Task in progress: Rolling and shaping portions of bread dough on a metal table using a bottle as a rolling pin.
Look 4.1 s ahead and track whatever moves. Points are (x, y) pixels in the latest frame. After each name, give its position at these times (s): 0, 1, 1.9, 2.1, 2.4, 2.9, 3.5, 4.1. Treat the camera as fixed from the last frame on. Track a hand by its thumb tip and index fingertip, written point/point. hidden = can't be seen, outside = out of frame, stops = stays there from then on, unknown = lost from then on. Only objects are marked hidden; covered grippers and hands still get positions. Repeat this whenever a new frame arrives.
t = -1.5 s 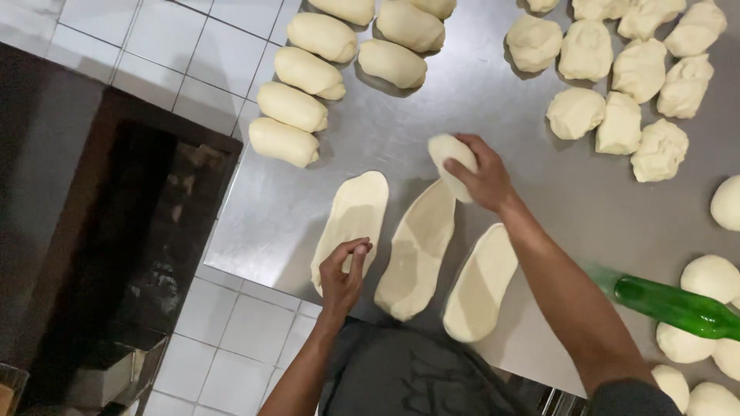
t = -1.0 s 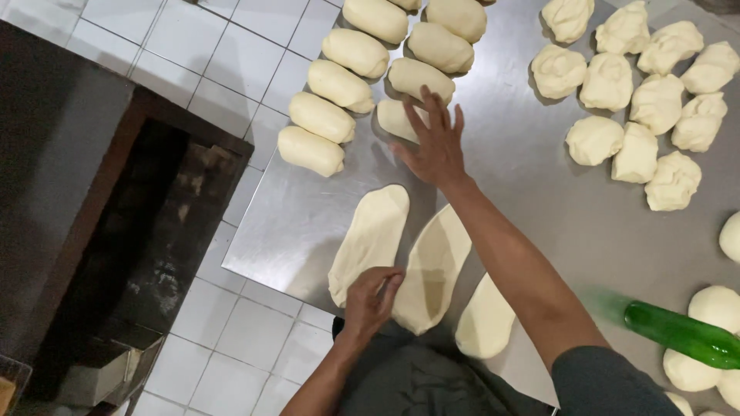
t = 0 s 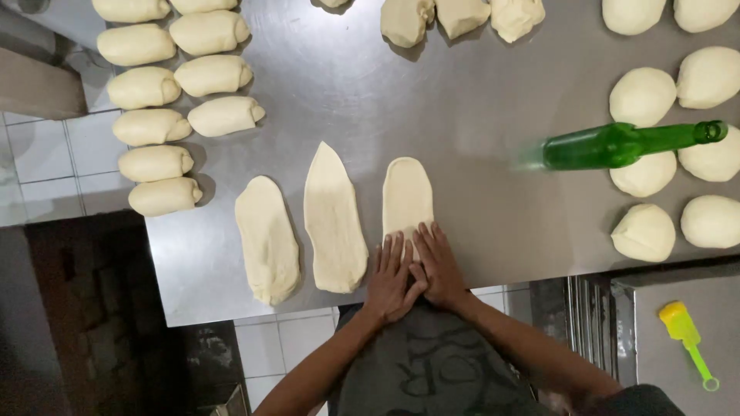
smooth dough piece: (408, 214) (405, 156) (384, 158) (379, 159) (274, 142) (206, 150) (237, 143) (237, 143)
smooth dough piece: (267, 240) (267, 240) (267, 240) (267, 240) (267, 240) (267, 240) (280, 227) (273, 187)
left hand: (423, 278)/(409, 242) (376, 160)/(384, 150) (354, 184)/(360, 176) (329, 235)/(337, 228) (320, 255)/(311, 246) (309, 271)/(305, 260) (274, 287)/(272, 264) (266, 211)/(263, 185)
right hand: (411, 268)/(415, 238) (440, 147)/(430, 138) (395, 186)/(379, 149) (389, 174)/(380, 143) (289, 157)/(283, 120) (224, 172)/(203, 134) (302, 279)/(288, 262) (279, 210)/(278, 191)

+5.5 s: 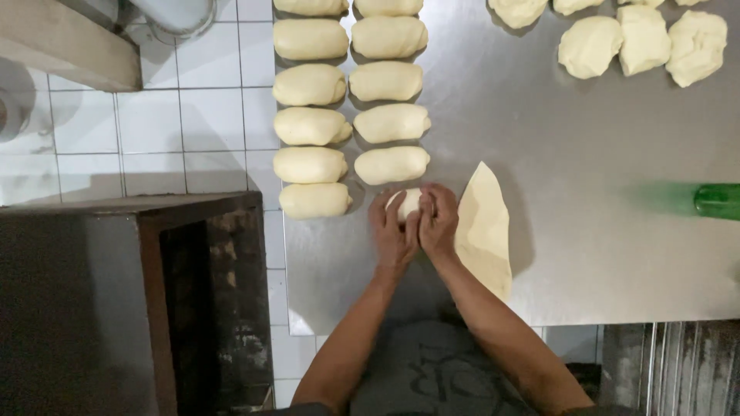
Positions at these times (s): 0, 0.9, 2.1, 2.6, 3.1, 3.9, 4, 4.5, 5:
smooth dough piece: (406, 205) (398, 197) (389, 210) stops
smooth dough piece: (484, 231) (487, 233) (486, 214) (494, 204) (499, 183) (480, 186) (473, 185) (453, 215) (449, 203)
left hand: (409, 207)/(404, 194) (403, 211)/(387, 188) (472, 210)/(471, 192) (483, 191)/(482, 177) (491, 178)/(486, 169) (476, 246)/(472, 231) (464, 261)/(461, 250) stops
right hand: (430, 194)/(427, 190) (463, 208)/(463, 191) (510, 202)/(502, 187) (506, 183)/(500, 168) (509, 169)/(495, 165) (470, 208)/(463, 170) (467, 209)/(455, 173) (443, 235)/(436, 200) (445, 225)/(433, 191)

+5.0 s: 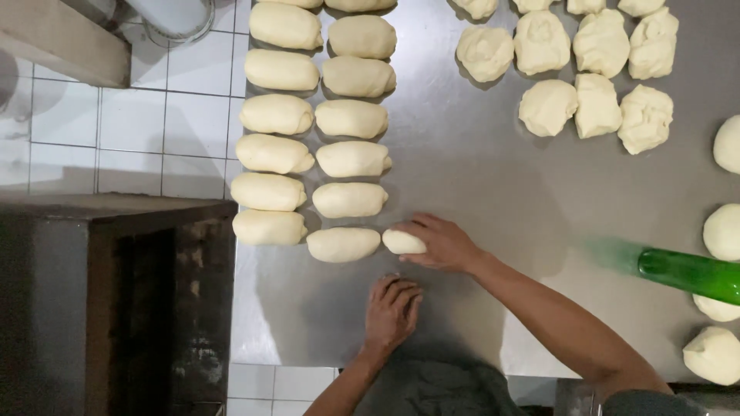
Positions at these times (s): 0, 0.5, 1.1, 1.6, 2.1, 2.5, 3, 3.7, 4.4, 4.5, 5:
smooth dough piece: (406, 240) (422, 39) outside outside outside outside outside hidden hidden hidden hidden
pale dough portion: (476, 6) (476, 6) (476, 6) outside (570, 151) (510, 220) (526, 227) (556, 271) (464, 305) (472, 316) (459, 289)
green glass bottle: (694, 275) (694, 275) (694, 275) (694, 275) (694, 275) (694, 275) (694, 230) (358, 374) (424, 300) (478, 281) (470, 268)
left hand: (417, 300)/(417, 292) (420, 302)/(418, 295) (423, 304)/(420, 306) (418, 301)/(415, 306) (420, 293)/(418, 290) (612, 235)/(614, 212) (722, 264)/(722, 217) (334, 380)/(352, 345) (450, 360)/(419, 294) (475, 334)/(463, 270) (452, 278)/(452, 248)
right hand: (403, 261)/(394, 225) (416, 73)/(423, 18) outside (460, 12)/outside (555, 167)/(580, 118) (491, 248)/(511, 208) (489, 254)/(520, 221) (569, 257)/(543, 228) (479, 286)/(501, 257) (543, 324)/(574, 306) (480, 275)/(477, 256)

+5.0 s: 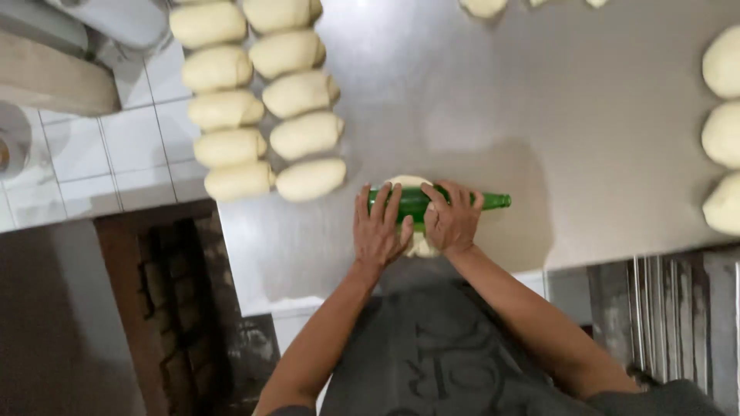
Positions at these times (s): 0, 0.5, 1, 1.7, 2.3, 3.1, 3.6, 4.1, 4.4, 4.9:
pale dough portion: (414, 220) (416, 228) (401, 209) (400, 214) (401, 215) (399, 207) stops
pale dough portion: outside outside outside outside outside outside outside outside (424, 93) (549, 203)
green glass bottle: (430, 202) (423, 175) (418, 177) (420, 241) (409, 126) (434, 262) (408, 115) (398, 215) (369, 265) (362, 284)
left hand: (408, 212)/(399, 182) (406, 193)/(391, 169) (391, 148)/(374, 126) (403, 258)/(392, 231) (382, 104)/(374, 113) (412, 281)/(403, 252) (398, 153)/(374, 113) (422, 256)/(385, 228) (399, 296)/(372, 273) (386, 315)/(364, 288)
right hand: (431, 202)/(426, 185) (427, 191)/(417, 174) (405, 176)/(409, 165) (426, 264)/(426, 222) (398, 112)/(408, 121) (433, 286)/(427, 238) (399, 36)/outside outside (452, 69)/(418, 73) (531, 212)/(571, 196)

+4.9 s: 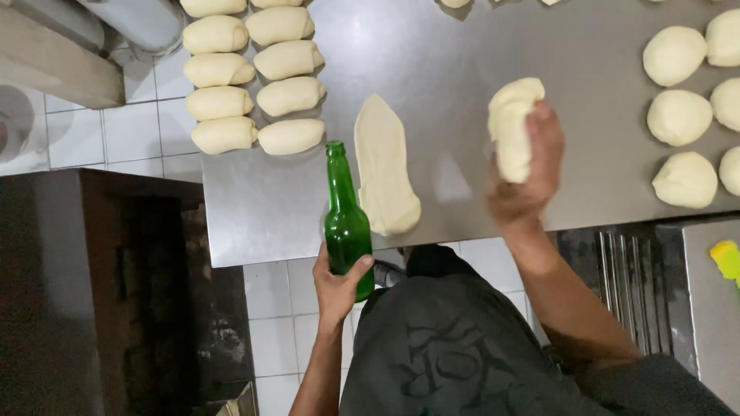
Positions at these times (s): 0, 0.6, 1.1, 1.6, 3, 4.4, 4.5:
pale dough portion: (513, 127) (454, 167) (455, 172) (444, 159) (449, 177) stops
green glass bottle: (347, 225) (474, 177) (474, 131) (458, 84) (468, 97) (478, 94) (471, 85)
left hand: (368, 257)/(349, 234) (463, 192)/(466, 156) (453, 118)/(442, 114) (435, 70)/(418, 81) (435, 79)/(425, 85) (456, 118)/(439, 81) (456, 115)/(436, 81)
right hand: (500, 143)/(530, 115) (470, 181)/(469, 164) (466, 107)/(467, 113) (449, 66)/(451, 78) (450, 93)/(454, 80) (458, 76)/(460, 69) (478, 23)/(476, 21)

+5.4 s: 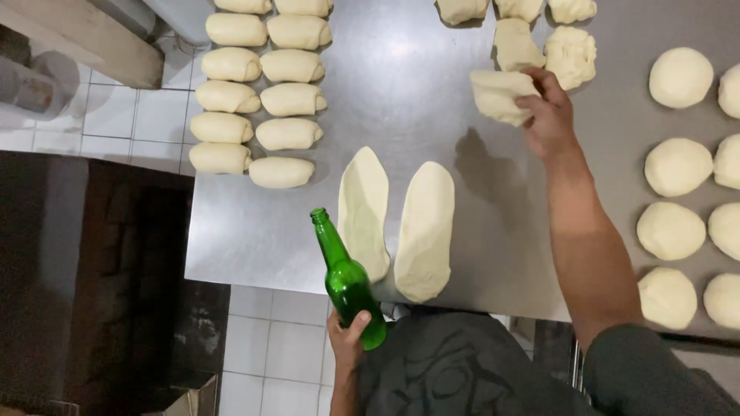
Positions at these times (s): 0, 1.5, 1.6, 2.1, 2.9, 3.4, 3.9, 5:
pale dough portion: (504, 96) (516, 225) (507, 209) (498, 216) (504, 212) (502, 230) (490, 224) (512, 211)
green glass bottle: (348, 281) (539, 196) (533, 164) (527, 151) (532, 296) (533, 168) (514, 130) (644, 215)
left hand: (367, 311)/(357, 292) (517, 188)/(514, 172) (508, 148)/(499, 150) (502, 145)/(490, 127) (506, 312)/(504, 283) (504, 169)/(496, 138) (488, 108)/(474, 122) (626, 233)/(625, 185)
right hand: (520, 102)/(523, 71) (530, 183)/(529, 178) (525, 141)/(527, 147) (516, 144)/(514, 132) (524, 321)/(526, 278) (519, 164)/(521, 149) (498, 110)/(503, 113) (596, 245)/(650, 226)

